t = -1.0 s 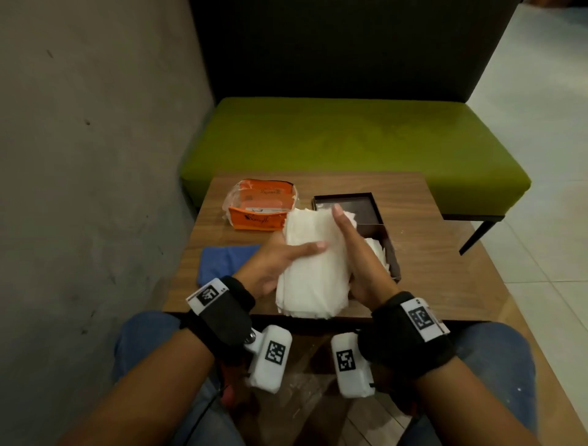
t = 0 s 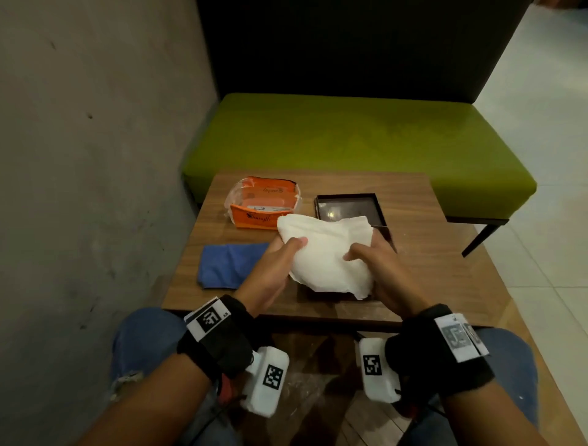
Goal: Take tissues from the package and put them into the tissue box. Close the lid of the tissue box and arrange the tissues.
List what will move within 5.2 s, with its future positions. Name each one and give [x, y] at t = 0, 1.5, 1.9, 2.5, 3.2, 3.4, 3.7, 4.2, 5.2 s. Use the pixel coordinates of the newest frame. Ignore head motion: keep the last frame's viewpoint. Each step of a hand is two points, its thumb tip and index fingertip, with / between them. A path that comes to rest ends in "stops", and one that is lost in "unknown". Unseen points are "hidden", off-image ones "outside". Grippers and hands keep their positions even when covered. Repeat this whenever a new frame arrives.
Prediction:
stack of white tissues: [326, 254] [354, 253] [353, 249] [350, 252] [356, 244] [361, 245] [362, 245] [371, 230] [371, 230]
dark brown plastic lid: [349, 210] [349, 210] [349, 210] [349, 210] [349, 210] [349, 210] [349, 208] [355, 171] [357, 248]
left hand: [302, 236]/[301, 223] [324, 250]/[321, 246] [320, 228]/[316, 229] [332, 262]/[334, 244] [313, 217]/[326, 216] [317, 220]/[332, 221] [319, 219]/[323, 221] [303, 155]/[308, 153] [324, 210]/[325, 217]
right hand: [345, 250]/[347, 228] [384, 252]/[382, 251] [379, 239]/[378, 238] [353, 265]/[345, 255] [310, 278]/[317, 247] [319, 285]/[323, 251] [320, 285]/[322, 254] [409, 188]/[421, 179] [398, 221]/[397, 224]

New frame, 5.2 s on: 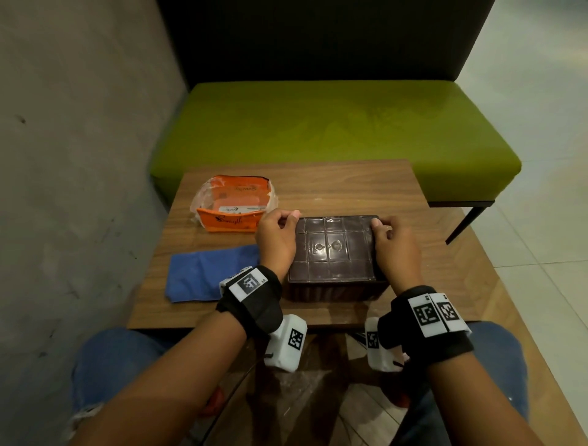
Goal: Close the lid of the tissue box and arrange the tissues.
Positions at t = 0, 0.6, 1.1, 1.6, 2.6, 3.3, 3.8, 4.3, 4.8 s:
stack of white tissues: [331, 245] [331, 245] [331, 245] [331, 245] [331, 245] [340, 240] [334, 235] [332, 235] [326, 196]
brown woven tissue box: [335, 269] [335, 269] [335, 269] [333, 267] [331, 251] [332, 254] [332, 254] [330, 255] [324, 221]
left hand: [296, 210]/[299, 217] [298, 212]/[298, 220] [335, 235]/[332, 208] [301, 216]/[303, 239] [301, 276]/[300, 255] [336, 229]/[338, 225] [338, 227]/[336, 222] [310, 276]/[308, 257] [296, 229]/[302, 222]
right hand: [377, 217]/[376, 220] [375, 223]/[376, 225] [340, 235]/[347, 209] [379, 223]/[371, 257] [346, 281]/[373, 242] [309, 265]/[343, 210] [310, 265]/[346, 211] [347, 260]/[360, 248] [338, 215]/[349, 215]

